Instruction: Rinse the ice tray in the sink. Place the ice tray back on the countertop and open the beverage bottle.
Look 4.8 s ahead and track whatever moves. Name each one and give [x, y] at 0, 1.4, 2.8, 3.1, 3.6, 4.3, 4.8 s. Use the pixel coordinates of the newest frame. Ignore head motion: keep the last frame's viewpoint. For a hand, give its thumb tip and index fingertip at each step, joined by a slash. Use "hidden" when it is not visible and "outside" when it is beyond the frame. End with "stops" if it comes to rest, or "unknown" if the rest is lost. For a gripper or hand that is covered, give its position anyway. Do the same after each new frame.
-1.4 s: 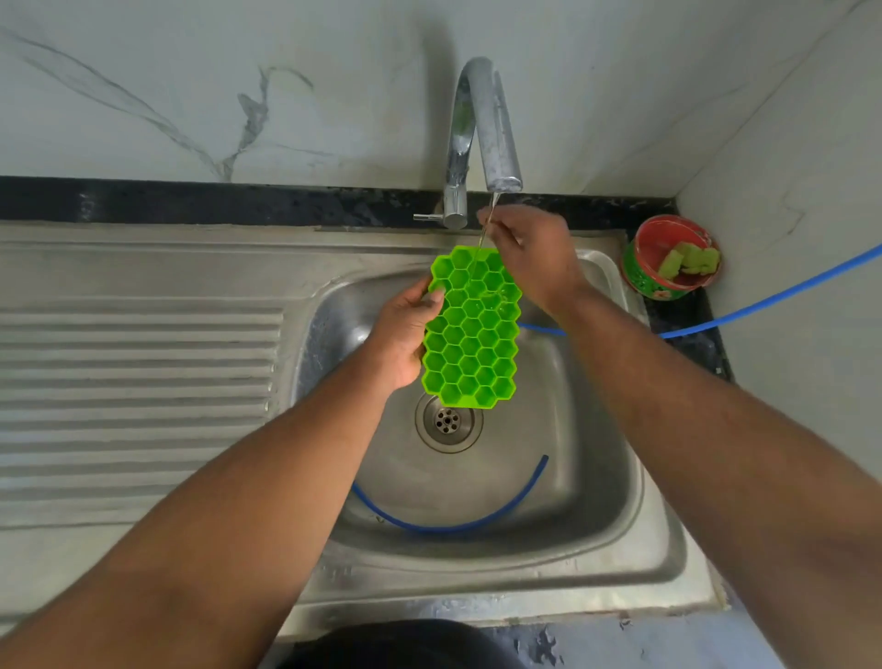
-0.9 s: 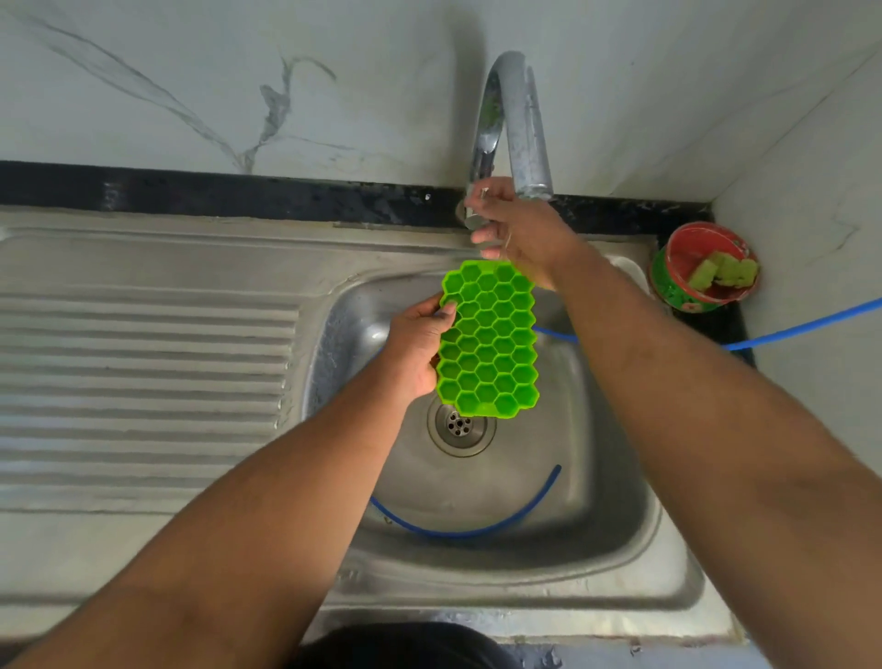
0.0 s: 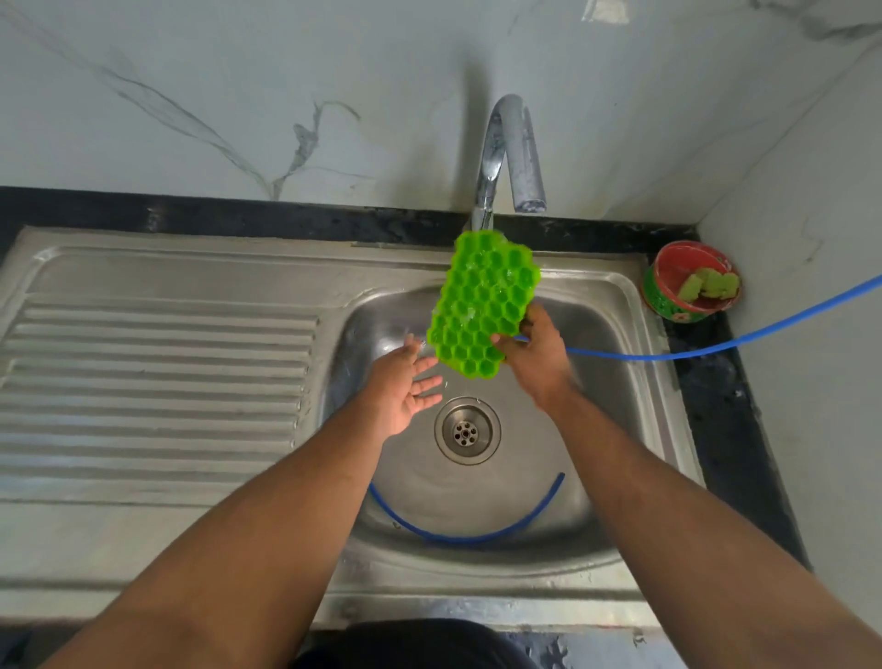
green honeycomb ice tray: [484, 303] [485, 464] hidden hidden hidden hidden hidden
left hand: [414, 340]/[423, 347] [442, 451]/[419, 418] unknown
right hand: [496, 338]/[503, 311] [548, 468]/[573, 437] unknown

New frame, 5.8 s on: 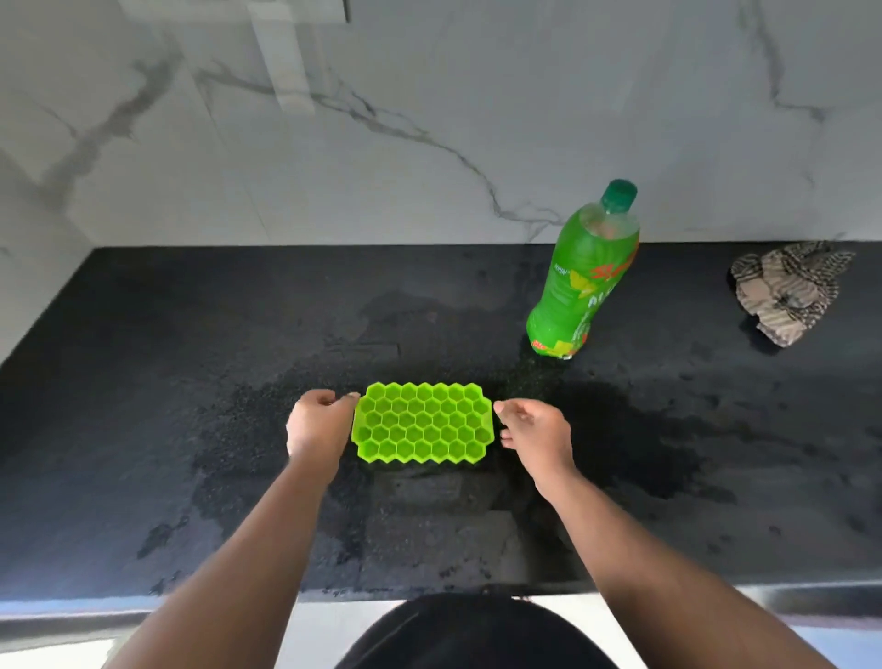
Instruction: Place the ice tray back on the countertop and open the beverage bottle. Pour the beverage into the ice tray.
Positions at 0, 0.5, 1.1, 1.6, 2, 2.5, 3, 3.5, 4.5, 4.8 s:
green honeycomb ice tray: [423, 422] [540, 387] [540, 387] [540, 387] [540, 387] [540, 387] [540, 387] [540, 387] [435, 426] [392, 411]
green beverage bottle: [583, 276] [583, 276] [579, 285] [584, 285] [585, 285] [585, 283] [581, 282] [581, 290] [560, 360] [553, 375]
left hand: [361, 395]/[344, 400] [602, 233]/[567, 192] [647, 202]/[584, 159] [636, 214]/[594, 200] [625, 220]/[594, 205] [612, 223]/[586, 202] [621, 230]/[572, 207] [605, 251]/[573, 223] [453, 413]/[444, 378] [413, 405]/[401, 370]
right hand: [498, 408]/[499, 412] [587, 293]/[638, 250] [561, 286]/[602, 221] [570, 301]/[606, 235] [685, 340]/[712, 314] [714, 320]/[713, 305] [557, 300]/[560, 297] [559, 285]/[528, 285] [537, 384]/[555, 301] [532, 403]/[549, 316]

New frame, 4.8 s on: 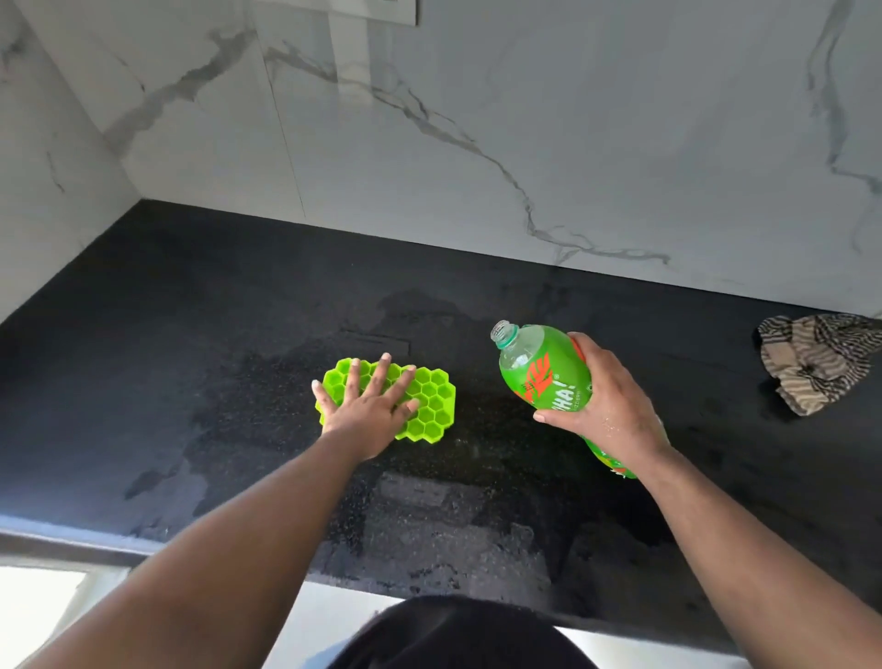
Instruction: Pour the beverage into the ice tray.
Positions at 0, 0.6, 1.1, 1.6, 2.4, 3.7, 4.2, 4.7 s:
green beverage bottle: [562, 396] [549, 399] [546, 398] [544, 398] [541, 403] [537, 411] stops
right hand: [536, 419]/[570, 336] [510, 419]/[535, 345] [507, 416]/[529, 346] [504, 418]/[521, 347] [501, 425]/[513, 352] [499, 443]/[502, 365] stops

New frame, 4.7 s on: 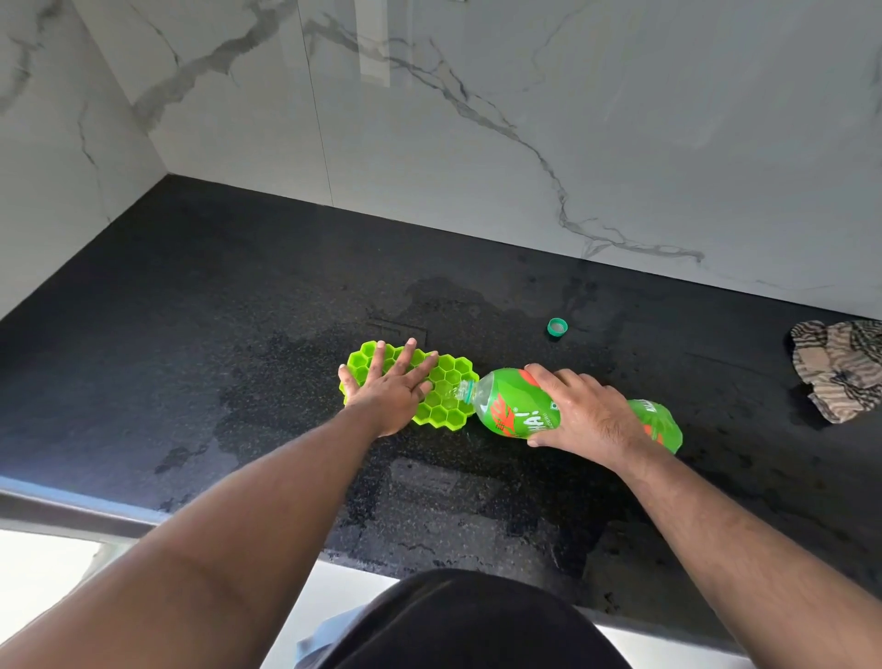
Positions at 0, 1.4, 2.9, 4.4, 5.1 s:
green beverage bottle: [568, 411] [582, 411] [529, 416] [496, 402] [484, 392]
left hand: [430, 381]/[436, 350] [470, 406]/[467, 369] [400, 419]/[372, 367] [365, 427]/[365, 344] [363, 419]/[352, 338]
right hand: [527, 441]/[529, 363] [541, 440]/[544, 362] [493, 449]/[493, 366] [464, 437]/[457, 356] [452, 429]/[445, 347]

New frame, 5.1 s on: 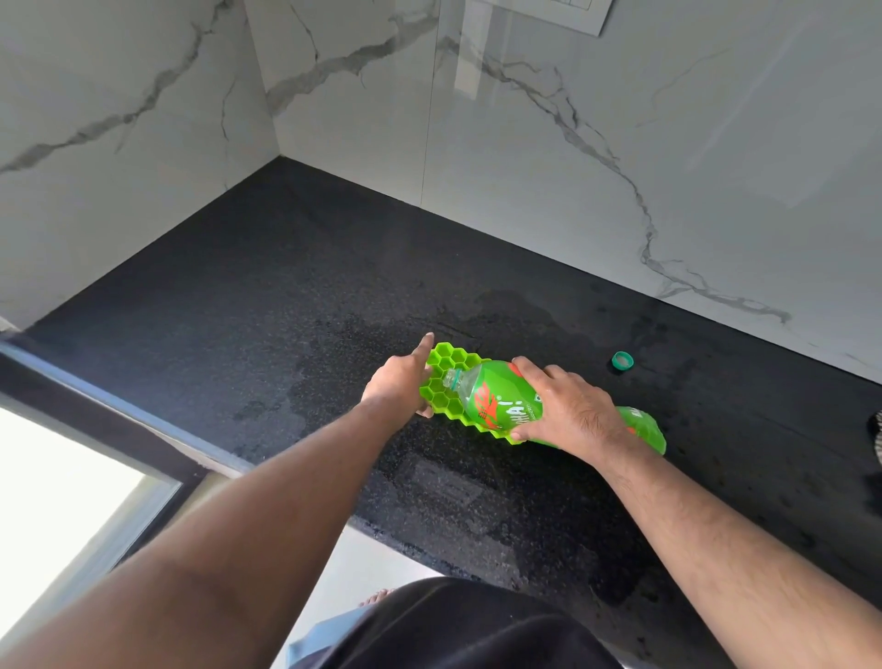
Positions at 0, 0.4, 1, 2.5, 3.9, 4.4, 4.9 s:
green honeycomb ice tray: [452, 392] [452, 392] [452, 392] [452, 392] [452, 392] [452, 392] [476, 391]
green beverage bottle: [549, 408] [544, 403] [550, 398] [605, 428] [604, 440] [601, 436] [615, 436]
left hand: [422, 412]/[424, 333] [418, 411]/[425, 332] [419, 403]/[436, 323] [427, 399]/[443, 370] [438, 415]/[442, 370] [445, 419]/[445, 369] [532, 436]/[493, 375]
right hand: [510, 438]/[516, 358] [507, 430]/[511, 352] [510, 423]/[519, 346] [562, 450]/[575, 374] [557, 463]/[571, 385] [555, 458]/[569, 380] [567, 445]/[600, 372]

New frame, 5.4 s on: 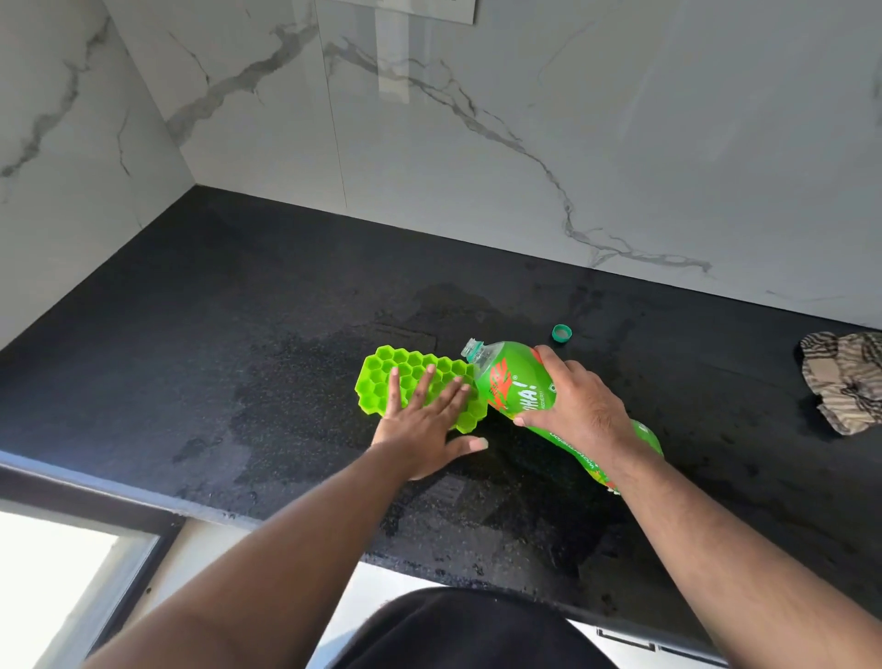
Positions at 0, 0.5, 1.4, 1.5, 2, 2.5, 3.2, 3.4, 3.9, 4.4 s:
green beverage bottle: [558, 408] [559, 409] [562, 412] [563, 411] [563, 412] [562, 413] [555, 417] [546, 409] [520, 391] [505, 385]
left hand: [486, 438]/[467, 377] [489, 444]/[478, 383] [467, 411]/[421, 356] [491, 426]/[450, 364] [429, 387]/[387, 343] [441, 411]/[431, 362] [408, 380]/[391, 333] [407, 386]/[385, 332] stops
right hand: [513, 422]/[540, 347] [515, 422]/[542, 349] [517, 427]/[547, 355] [517, 427]/[545, 354] [517, 428]/[546, 355] [514, 432]/[543, 356] [513, 433]/[532, 357] [506, 423]/[528, 347] [480, 409]/[494, 334] [467, 406]/[478, 329]

